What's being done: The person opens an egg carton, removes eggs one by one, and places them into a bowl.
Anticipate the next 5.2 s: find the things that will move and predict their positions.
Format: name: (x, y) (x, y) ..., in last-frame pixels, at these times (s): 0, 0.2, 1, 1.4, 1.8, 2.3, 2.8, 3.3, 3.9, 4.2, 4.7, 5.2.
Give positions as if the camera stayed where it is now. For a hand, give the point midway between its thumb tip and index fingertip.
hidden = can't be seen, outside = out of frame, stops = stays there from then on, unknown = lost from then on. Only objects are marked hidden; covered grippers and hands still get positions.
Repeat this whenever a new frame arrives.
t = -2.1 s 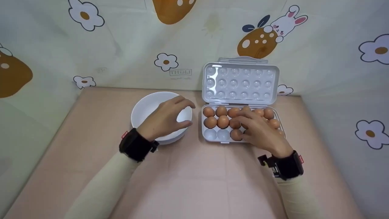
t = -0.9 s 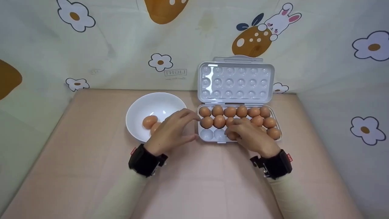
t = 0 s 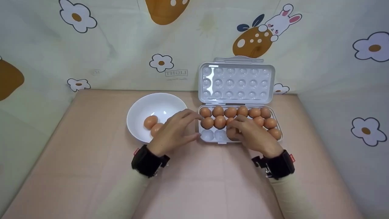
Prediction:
brown egg: (232, 133) (229, 126) (211, 124) (209, 126) (208, 126) (198, 121) (186, 115) (171, 108) (161, 113) (159, 116) stops
left hand: (199, 128) (200, 126) (206, 126) (208, 128) (206, 128) (196, 122) (184, 118) (171, 111) (159, 115) (159, 118) stops
right hand: (231, 136) (224, 129) (212, 124) (210, 125) (210, 127) (223, 125) (240, 125) (240, 127) (240, 128) (239, 129) (241, 131) (242, 132)

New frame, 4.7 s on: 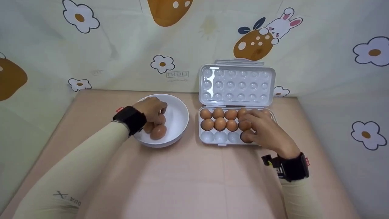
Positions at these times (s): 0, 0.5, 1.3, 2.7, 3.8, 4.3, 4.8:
brown egg: (247, 137) (247, 137) (247, 137) (246, 137) (235, 125) (222, 124) (217, 127)
left hand: (159, 120) (161, 120) (185, 112) (213, 136) (212, 132) stops
right hand: (241, 133) (241, 134) (243, 136) (244, 139) (233, 126) (220, 124) (214, 128)

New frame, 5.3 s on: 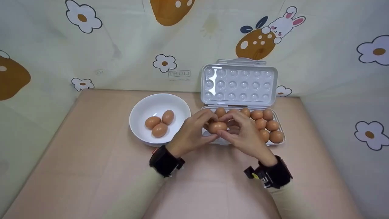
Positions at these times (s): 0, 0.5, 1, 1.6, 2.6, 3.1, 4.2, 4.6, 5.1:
brown egg: (217, 127) (201, 118) (182, 115) (170, 121) (169, 125) stops
left hand: (216, 129) (201, 120) (181, 118) (169, 122) (167, 125) (168, 125) (201, 127) (207, 135) (209, 137)
right hand: (216, 128) (229, 124) (243, 126) (252, 127) (253, 127) (254, 127) (257, 133) (255, 135) (257, 137)

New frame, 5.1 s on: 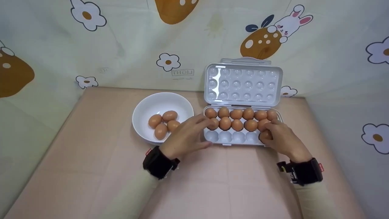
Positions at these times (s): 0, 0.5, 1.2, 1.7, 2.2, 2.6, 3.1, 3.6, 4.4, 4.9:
brown egg: (265, 136) (266, 136) (241, 124) (220, 125) (216, 127) (209, 124) (186, 110) (178, 112) (180, 118) (178, 119)
left hand: (212, 137) (211, 136) (212, 129) (214, 127) (216, 130) (210, 125) (187, 113) (178, 114) (178, 120) (173, 120)
right hand: (261, 138) (261, 137) (241, 126) (219, 125) (215, 127) (221, 123) (239, 117) (244, 123) (252, 122) (254, 122)

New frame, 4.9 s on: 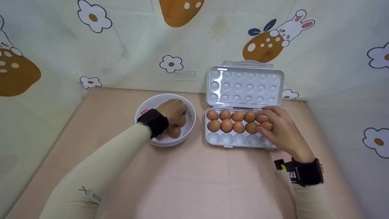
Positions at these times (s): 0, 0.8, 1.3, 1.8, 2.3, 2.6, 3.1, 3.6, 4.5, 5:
brown egg: (281, 141) (281, 141) (281, 141) (281, 141) (280, 141) (280, 140) (281, 139) (260, 126) (232, 131) (229, 130)
left hand: (175, 121) (201, 117) (223, 127) (227, 133) (227, 135) (226, 135) stops
right hand: (255, 124) (269, 123) (274, 130) (274, 139) (276, 141) (276, 142) (278, 139) (258, 126) (231, 131) (230, 132)

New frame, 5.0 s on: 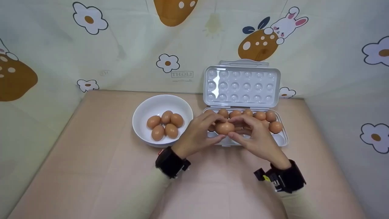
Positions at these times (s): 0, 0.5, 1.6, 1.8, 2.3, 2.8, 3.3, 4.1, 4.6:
brown egg: (224, 128) (202, 111) (161, 104) (159, 106) (157, 110) (156, 112) (156, 113) (153, 113) (152, 113)
left hand: (223, 130) (200, 114) (160, 105) (157, 107) (156, 109) (155, 112) (154, 114) (174, 112) (187, 119)
right hand: (227, 130) (228, 127) (229, 125) (230, 126) (229, 127) (230, 128) (229, 128) (216, 123) (209, 124)

